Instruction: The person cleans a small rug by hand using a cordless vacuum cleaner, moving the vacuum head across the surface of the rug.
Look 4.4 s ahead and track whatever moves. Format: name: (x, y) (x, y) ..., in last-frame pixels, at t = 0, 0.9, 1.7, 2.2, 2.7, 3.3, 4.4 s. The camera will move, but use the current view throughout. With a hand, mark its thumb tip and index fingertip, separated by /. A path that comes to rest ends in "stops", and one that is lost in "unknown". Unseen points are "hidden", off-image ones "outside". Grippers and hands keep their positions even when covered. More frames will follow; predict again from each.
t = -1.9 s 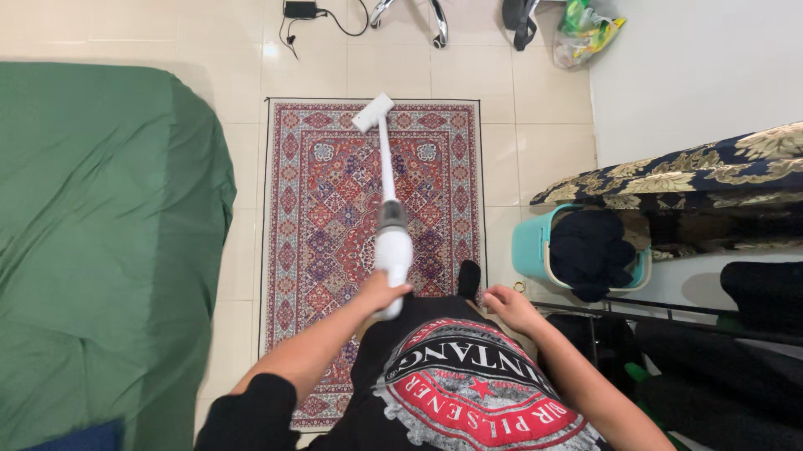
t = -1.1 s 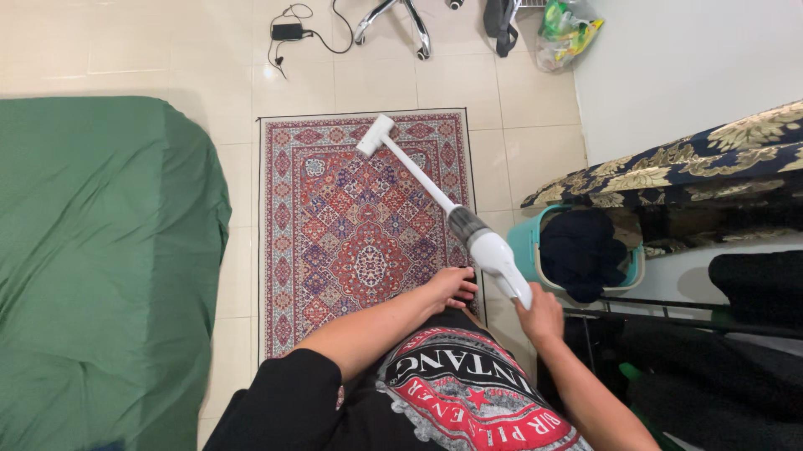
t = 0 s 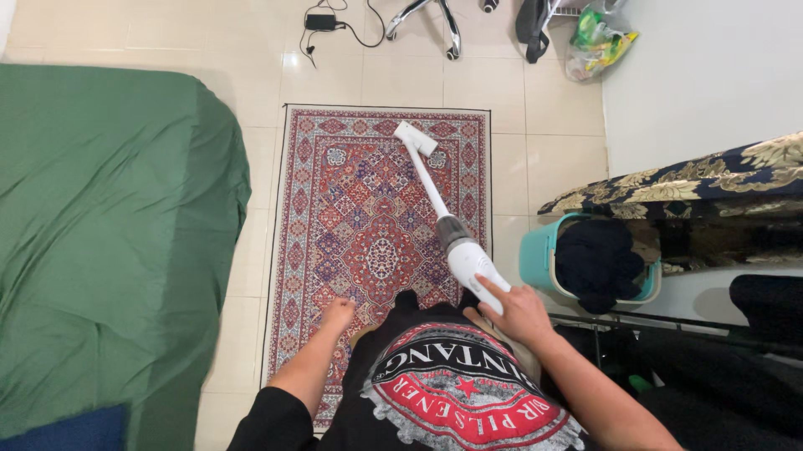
white cordless stick vacuum: (450, 229) (447, 231) (459, 213) (457, 199) (495, 244) (501, 176) (491, 178)
left hand: (357, 296)/(352, 299) (363, 292)/(355, 292) (357, 286)/(350, 285) (346, 297)/(339, 300) (345, 295)/(340, 298) (390, 313)/(382, 314) (528, 226)/(517, 208)
right hand: (481, 309)/(478, 276) (489, 310)/(490, 281) (496, 281)/(499, 271) (490, 266)/(490, 269) (555, 323)/(563, 307) (561, 233)/(561, 223) (552, 229)/(552, 212)

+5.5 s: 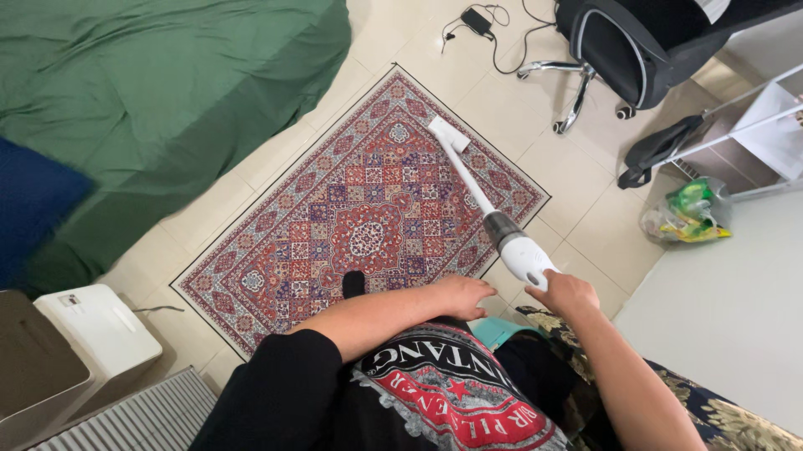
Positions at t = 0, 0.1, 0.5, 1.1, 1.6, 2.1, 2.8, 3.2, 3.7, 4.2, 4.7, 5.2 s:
white cordless stick vacuum: (498, 224) (493, 215) (477, 214) (490, 254) (471, 199) (461, 256) (464, 201) (449, 195) (467, 237) (457, 184) (441, 148) (481, 222)
left hand: (483, 316)/(494, 293) (480, 315)/(489, 291) (472, 310)/(482, 285) (477, 310)/(486, 288) (462, 306)/(468, 282) (464, 306)/(468, 284) (450, 308)/(456, 284) (451, 300)/(452, 281) (461, 294)/(465, 275) (459, 278)/(463, 259) (444, 234)/(446, 223) (444, 205)/(449, 194)
right hand: (526, 291)/(546, 276) (518, 279)/(538, 266) (498, 284)/(516, 268) (535, 317)/(553, 310) (497, 267)/(510, 251) (523, 329)/(524, 312) (504, 266)/(510, 251) (470, 263)/(481, 254) (487, 307)/(491, 314) (477, 245)/(479, 256) (471, 208)/(477, 220) (500, 290)/(500, 296)

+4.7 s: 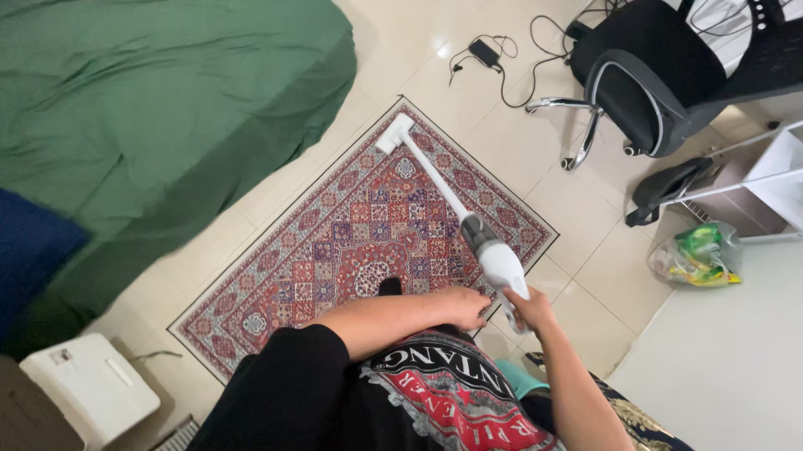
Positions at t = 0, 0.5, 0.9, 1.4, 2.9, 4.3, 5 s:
white cordless stick vacuum: (473, 227) (512, 297) (486, 235) (496, 215) (497, 197) (511, 150) (538, 144)
left hand: (482, 325)/(481, 309) (481, 293)/(484, 278) (492, 274)/(493, 260) (492, 258)/(495, 241) (503, 260)/(501, 244) (543, 218)/(534, 211) (539, 216)/(536, 201)
right hand: (506, 291)/(511, 303) (537, 376)/(535, 379) (511, 300)/(513, 315) (531, 273)/(526, 288) (526, 266)/(534, 270) (546, 206)/(554, 212) (595, 196)/(600, 200)

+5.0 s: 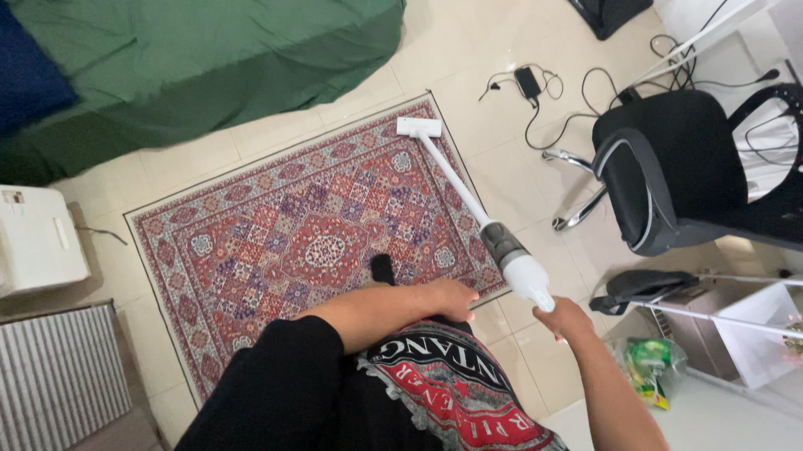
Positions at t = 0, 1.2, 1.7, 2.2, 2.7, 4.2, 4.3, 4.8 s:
white cordless stick vacuum: (496, 234) (518, 242) (503, 195) (499, 227) (452, 199) (442, 212) (449, 222) (471, 267)
left hand: (471, 319)/(476, 297) (510, 273)/(505, 258) (524, 271)/(522, 250) (500, 260)/(493, 242) (472, 255)/(468, 240) (442, 283)/(443, 268) (444, 285)/(446, 269) (457, 283)/(458, 266)
right hand: (535, 311)/(542, 314) (550, 314)/(553, 327) (527, 252)/(531, 265) (531, 291)/(532, 301) (483, 253)/(485, 269) (466, 284)/(471, 298) (472, 292)/(478, 307) (497, 351)/(503, 347)

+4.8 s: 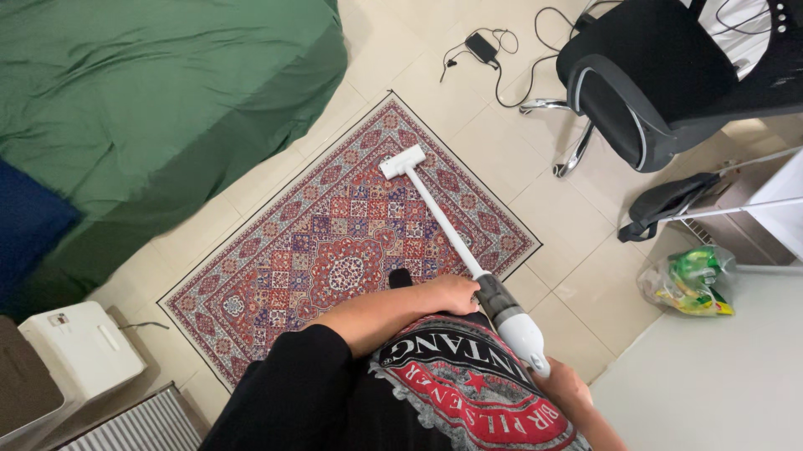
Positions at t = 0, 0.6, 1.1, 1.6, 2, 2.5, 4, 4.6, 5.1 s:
white cordless stick vacuum: (489, 288) (476, 226) (488, 274) (443, 209) (421, 239) (384, 211) (240, 179) (214, 169) (207, 164)
left hand: (477, 310)/(476, 291) (496, 299)/(502, 268) (489, 300)/(491, 281) (450, 287)/(451, 272) (408, 279)/(412, 263) (391, 283)/(381, 275) (194, 237)/(192, 221) (163, 209)/(163, 229) (150, 195)/(146, 213)
right hand: (530, 372)/(536, 365) (513, 297)/(522, 294) (535, 350)/(536, 344) (464, 276)/(473, 285) (445, 318)/(456, 315) (392, 284)/(414, 288) (345, 323)/(345, 331) (326, 387)/(327, 392) (318, 365)/(320, 370)

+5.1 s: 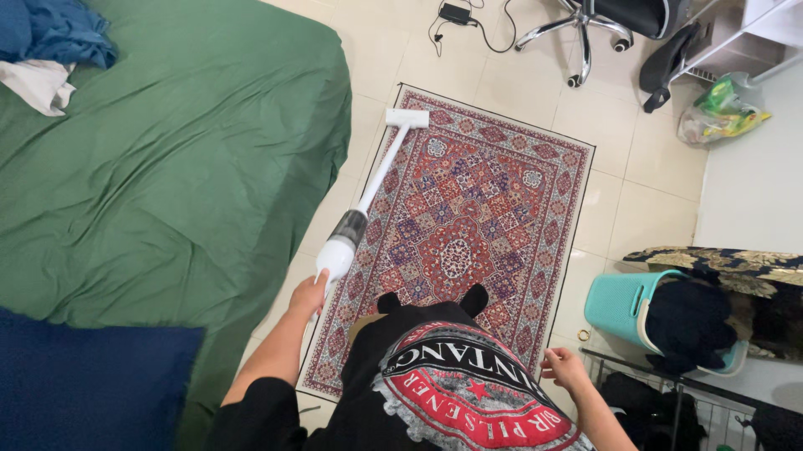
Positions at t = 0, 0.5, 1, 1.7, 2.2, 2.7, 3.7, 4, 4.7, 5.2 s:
white cordless stick vacuum: (353, 223) (368, 213) (332, 270) (340, 200) (365, 173) (377, 161) (346, 254) (352, 227) (372, 202) (349, 261)
left hand: (326, 270)/(324, 289) (347, 262)/(348, 276) (306, 330)/(290, 340) (314, 245)/(297, 257) (350, 213)/(333, 226) (367, 200)/(343, 210) (328, 308)/(334, 331) (330, 276)/(333, 298) (358, 247)/(357, 269) (332, 316)/(329, 333)
right hand: (541, 344)/(540, 349) (537, 358)/(535, 363) (540, 338)/(540, 344) (544, 352)/(543, 358) (545, 354)/(546, 360) (544, 342)/(543, 347) (528, 325)/(529, 330) (529, 327)/(529, 333) (538, 344)/(539, 349) (529, 337)/(531, 342)

